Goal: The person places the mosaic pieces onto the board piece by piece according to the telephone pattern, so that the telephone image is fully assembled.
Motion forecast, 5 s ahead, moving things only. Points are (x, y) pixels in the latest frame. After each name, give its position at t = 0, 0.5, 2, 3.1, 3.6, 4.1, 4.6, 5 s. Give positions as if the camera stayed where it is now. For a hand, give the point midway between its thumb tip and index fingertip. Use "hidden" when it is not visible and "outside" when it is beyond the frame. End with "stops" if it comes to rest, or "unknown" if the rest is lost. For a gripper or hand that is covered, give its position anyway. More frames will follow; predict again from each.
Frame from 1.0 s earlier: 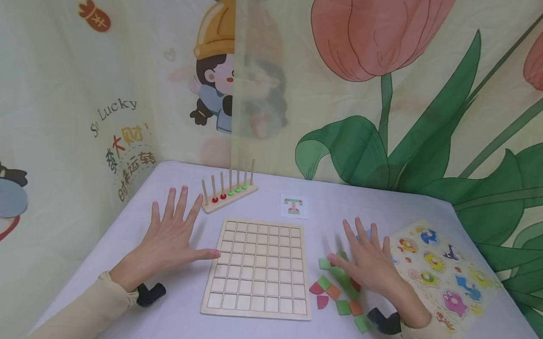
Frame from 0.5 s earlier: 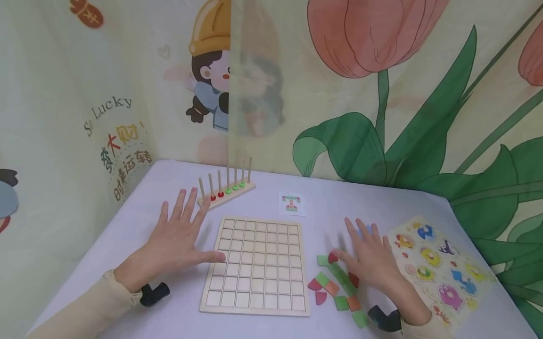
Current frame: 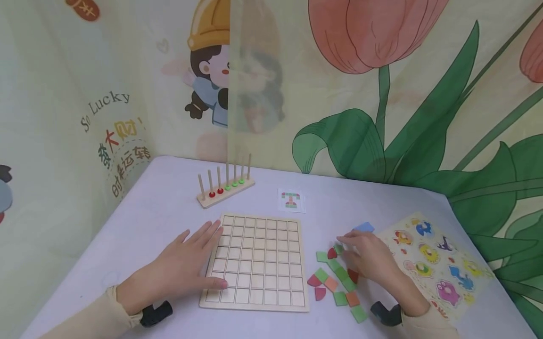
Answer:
light green square tile: (339, 249) (339, 249) (301, 241) (283, 244) stops
left hand: (224, 255) (219, 276) unknown
right hand: (339, 247) (338, 252) (299, 243) (280, 246) (286, 243) (321, 249) (330, 254) (329, 252)

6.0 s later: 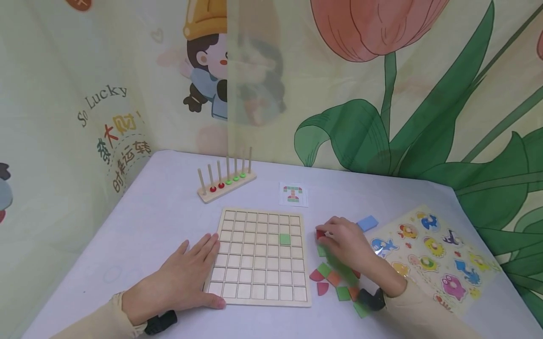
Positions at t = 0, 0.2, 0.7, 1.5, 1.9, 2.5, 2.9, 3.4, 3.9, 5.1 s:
red quarter-circle tile: (320, 233) (302, 227) (284, 226) stops
light green square tile: (322, 250) (322, 250) (322, 250) (322, 250) (322, 250) (322, 250) (322, 250) (321, 250) (317, 244) (273, 228)
right hand: (315, 236) (296, 230) (279, 230) (278, 230) (278, 228) (308, 231) (318, 250) (319, 252) (313, 245) (269, 229)

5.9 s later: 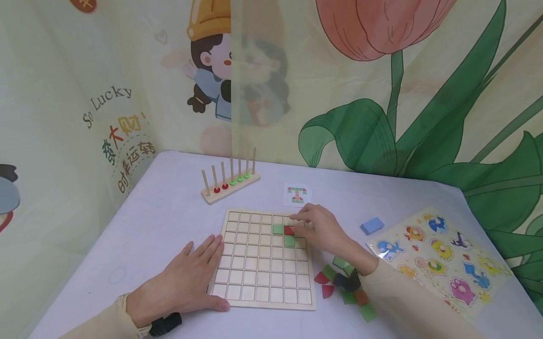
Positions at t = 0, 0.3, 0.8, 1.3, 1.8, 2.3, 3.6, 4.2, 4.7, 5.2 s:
light green square tile: hidden (339, 260) (339, 260) (339, 259) (335, 255) (303, 238) (266, 228) stops
right hand: (290, 224) (318, 235) (336, 259) (337, 262) (333, 257) (299, 240) (263, 229) (285, 226) (339, 245) (359, 271)

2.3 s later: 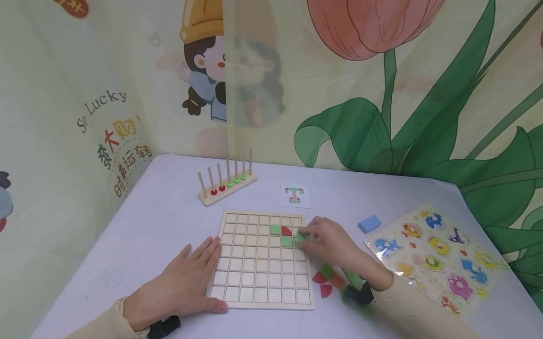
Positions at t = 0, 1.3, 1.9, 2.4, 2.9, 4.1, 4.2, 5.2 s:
light green square tile: (300, 238) (263, 229) stops
green square tile: (347, 269) (347, 269) (347, 269) (347, 269) (347, 269) (348, 268) (347, 267) (333, 256)
right hand: (297, 240) (260, 230) (282, 226) (337, 244) (357, 270) (344, 269) (343, 270) (329, 258)

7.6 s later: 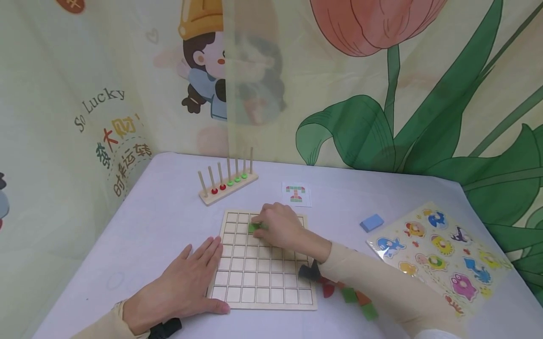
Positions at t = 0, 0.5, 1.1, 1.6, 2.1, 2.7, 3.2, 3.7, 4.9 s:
red quarter-circle tile: hidden hidden (362, 268) (361, 266) (356, 262) (348, 254) (308, 241) (262, 221) (241, 227)
right hand: (251, 229) (294, 229) (357, 259) (358, 267) (354, 265) (346, 257) (306, 244) (260, 225) (238, 231)

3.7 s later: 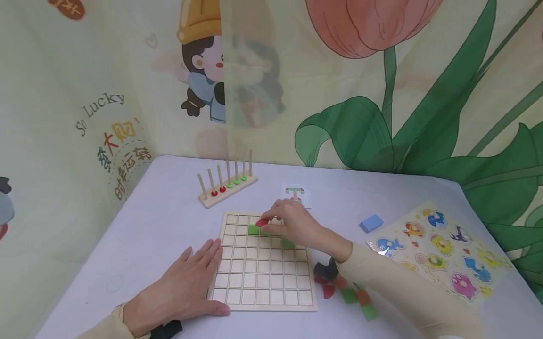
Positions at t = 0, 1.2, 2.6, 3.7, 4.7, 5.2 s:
red quarter-circle tile: (261, 222) (241, 229) stops
green square tile: (329, 272) (329, 272) (329, 272) (333, 266) (279, 241) (249, 237)
right hand: (259, 227) (238, 233) (324, 261) (328, 268) (276, 244) (242, 240)

